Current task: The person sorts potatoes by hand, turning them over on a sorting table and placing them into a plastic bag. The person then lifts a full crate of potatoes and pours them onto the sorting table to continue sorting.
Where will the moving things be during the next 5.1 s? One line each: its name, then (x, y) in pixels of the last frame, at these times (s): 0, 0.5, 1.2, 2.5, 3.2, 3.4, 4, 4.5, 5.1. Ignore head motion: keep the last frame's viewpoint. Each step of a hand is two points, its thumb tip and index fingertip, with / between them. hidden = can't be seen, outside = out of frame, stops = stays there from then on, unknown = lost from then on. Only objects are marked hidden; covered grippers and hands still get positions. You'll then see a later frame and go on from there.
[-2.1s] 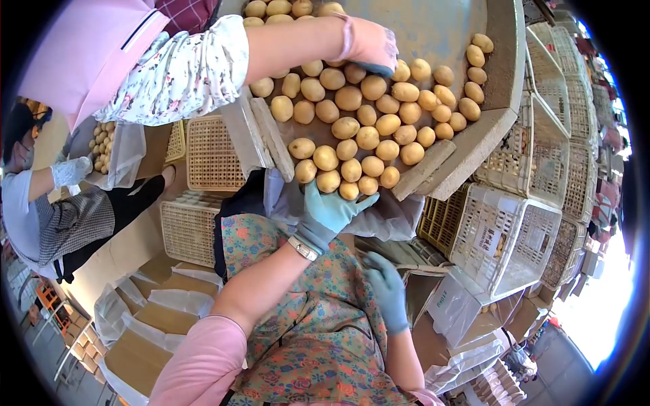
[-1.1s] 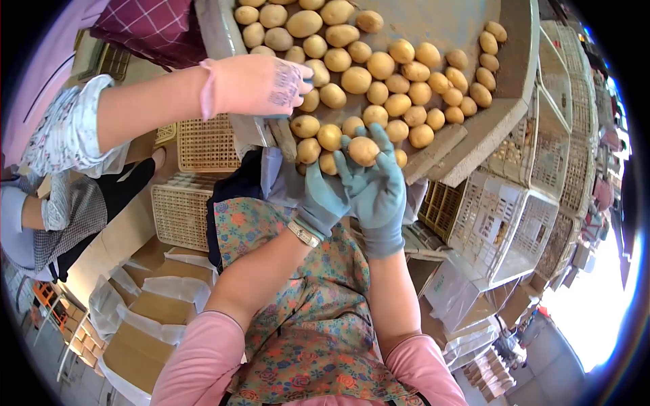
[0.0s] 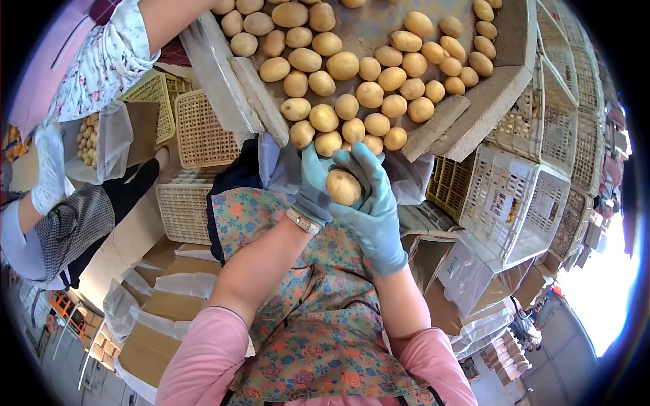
round yellow potato: (343, 187) (357, 180) (365, 193) hidden hidden hidden hidden hidden hidden
small yellow potato: hidden hidden hidden hidden (325, 44) (325, 44) (325, 44) (365, 130) (396, 220)
left hand: (313, 133)/(356, 129) (312, 127)/(356, 117) (310, 130)/(361, 126) (319, 132)/(355, 122) (337, 151)/(324, 127) (316, 137)/(324, 114) (297, 129)/(336, 111) (306, 142)/(333, 129) (302, 126)/(347, 108)
right hand: (328, 212)/(354, 145) (388, 172)/(357, 161) (385, 181)/(365, 167) (377, 185)/(364, 169) (297, 121)/(296, 83) (325, 144)/(316, 109) (328, 141)/(335, 98) (293, 90)/(290, 70) (391, 225)/(400, 200)

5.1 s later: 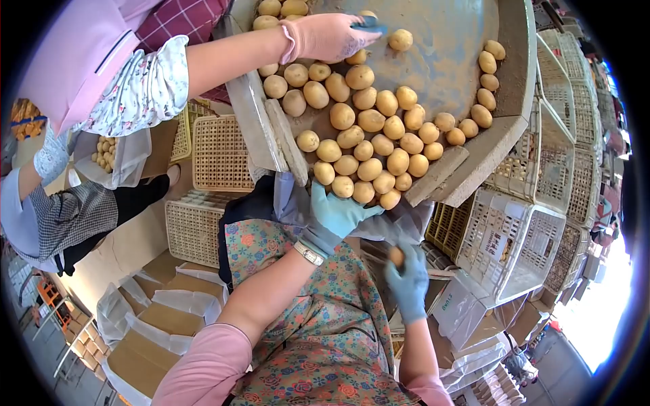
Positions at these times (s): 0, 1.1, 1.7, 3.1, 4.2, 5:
knobbly yellow potato: hidden hidden (349, 150) (373, 226) (368, 242) (533, 240)
oval yellow potato: hidden hidden hidden (369, 195) (364, 215) (546, 222)
left hand: (320, 167)/(361, 154) (323, 168)/(360, 156) (317, 175)/(351, 163) (322, 175)/(366, 186) (351, 212)/(353, 193) (336, 167)/(377, 161)
right hand: (391, 261)/(401, 239) (396, 139)/(401, 133) (344, 166)/(367, 125) (385, 200)/(368, 187) (371, 233)/(362, 195) (557, 230)/(545, 218)

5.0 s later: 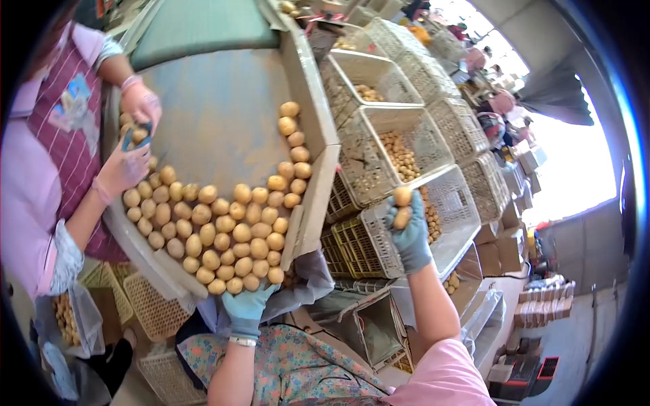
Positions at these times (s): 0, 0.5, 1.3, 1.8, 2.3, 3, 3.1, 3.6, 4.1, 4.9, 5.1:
right hand: (417, 192)/(399, 194) (389, 210)/(383, 207) (277, 202)/(274, 184) (254, 291)/(247, 282) (230, 269)/(213, 249) (267, 231)/(260, 215) (281, 242)/(274, 230) (253, 252)/(241, 236) (236, 268)/(238, 237) (260, 239)/(253, 225) (260, 232)/(254, 221)

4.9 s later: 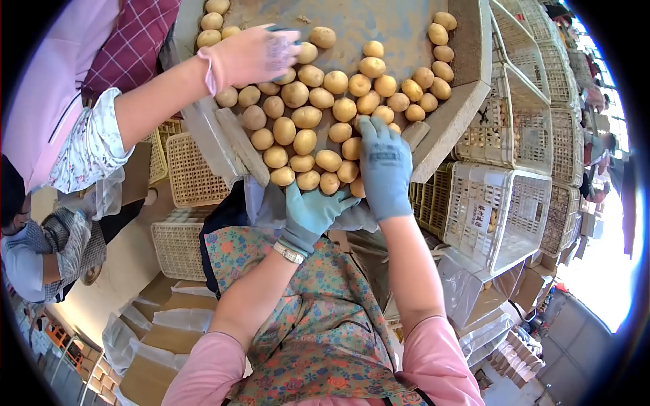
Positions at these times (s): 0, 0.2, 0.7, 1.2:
oval yellow potato: hidden hidden (362, 144) (346, 214)
left hand: (285, 154)/(331, 140) (291, 168)/(335, 156) (291, 164)/(338, 153) (289, 175)/(331, 172)
right hand: (365, 141)/(364, 121) (366, 132)/(364, 117) (361, 161)/(367, 132) (371, 201)/(339, 185)

